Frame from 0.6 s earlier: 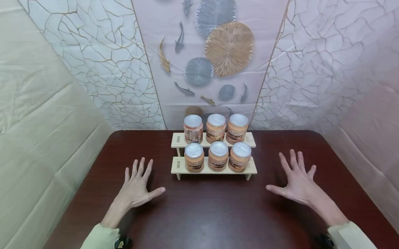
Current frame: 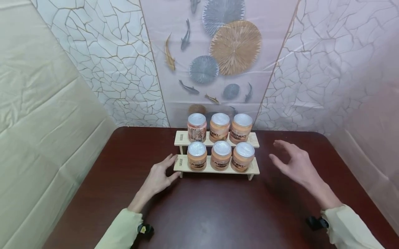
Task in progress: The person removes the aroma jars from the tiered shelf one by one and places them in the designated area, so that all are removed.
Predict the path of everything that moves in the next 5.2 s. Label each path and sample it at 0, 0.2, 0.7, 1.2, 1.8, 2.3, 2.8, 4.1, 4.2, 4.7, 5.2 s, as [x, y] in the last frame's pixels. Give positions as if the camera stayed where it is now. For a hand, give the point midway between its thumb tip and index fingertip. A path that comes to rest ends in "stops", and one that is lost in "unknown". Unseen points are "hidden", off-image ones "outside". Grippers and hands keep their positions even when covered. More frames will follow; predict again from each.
orange aroma jar with silver top: [241, 129] [241, 129] [241, 129] [241, 128] [242, 128] [251, 125] [270, 126] [275, 145] [274, 147] [272, 150] [272, 151]
right hand: [276, 148] [270, 139] [256, 128] [246, 125] [246, 125] [255, 121] [274, 122] [280, 142] [279, 143] [278, 148] [276, 147]

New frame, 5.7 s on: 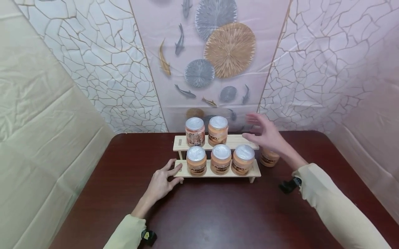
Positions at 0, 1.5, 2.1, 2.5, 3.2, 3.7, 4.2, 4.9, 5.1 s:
orange aroma jar with silver top: [218, 131] [218, 131] [223, 126] [237, 122] [264, 120] [281, 122] [293, 126] [300, 135] [300, 138]
right hand: [248, 125] [222, 127] [228, 121] [242, 117] [269, 115] [285, 118] [297, 122] [306, 130] [306, 133]

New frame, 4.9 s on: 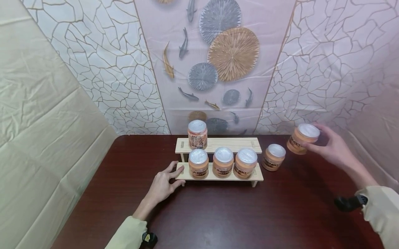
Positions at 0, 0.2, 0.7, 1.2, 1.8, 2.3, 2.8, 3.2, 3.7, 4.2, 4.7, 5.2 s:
orange aroma jar with silver top: [303, 139] [303, 142] [300, 148] [296, 152] [294, 156] [292, 158] stops
right hand: [310, 134] [309, 137] [306, 143] [302, 148] [299, 152] [299, 154] [298, 155] [299, 152] [280, 131] [236, 127] [213, 130] [204, 131]

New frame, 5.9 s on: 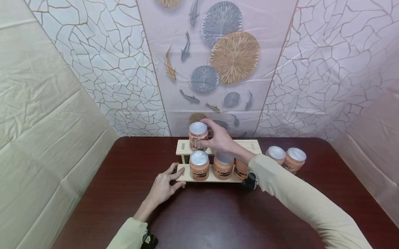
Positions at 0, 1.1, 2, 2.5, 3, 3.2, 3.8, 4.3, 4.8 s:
pink-labeled aroma jar with silver top: [198, 136] [211, 131] [245, 122] [266, 124] [288, 126] [296, 127] [312, 133] [319, 136] [321, 143]
right hand: [203, 132] [215, 126] [250, 117] [270, 119] [292, 122] [300, 123] [316, 129] [323, 134] [326, 140]

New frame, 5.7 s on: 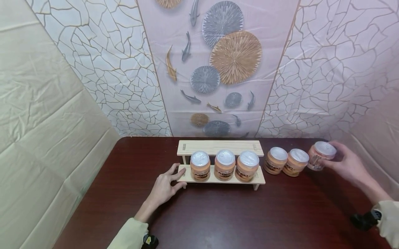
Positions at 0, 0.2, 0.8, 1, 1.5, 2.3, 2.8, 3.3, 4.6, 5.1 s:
pink-labeled aroma jar with silver top: [320, 156] [320, 158] [316, 160] [316, 161] [315, 162] stops
orange aroma jar with silver top: [247, 166] [247, 166] [247, 166] [247, 166] [247, 166] [247, 166] [247, 166] [247, 166] [247, 166] [257, 165]
right hand: [325, 152] [324, 153] [321, 156] [320, 157] [320, 159] [320, 144] [288, 148] [262, 161] [253, 163] [263, 162]

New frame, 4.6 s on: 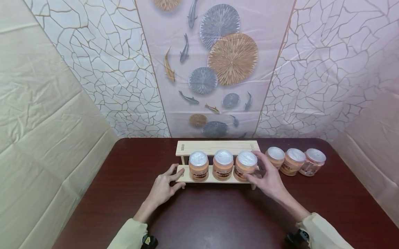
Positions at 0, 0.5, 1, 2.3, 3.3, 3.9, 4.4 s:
orange aroma jar with silver top: [245, 166] [255, 165] [268, 165] [279, 171] [279, 176] stops
right hand: [251, 162] [260, 162] [274, 163] [286, 169] [286, 174] [286, 174] [283, 167]

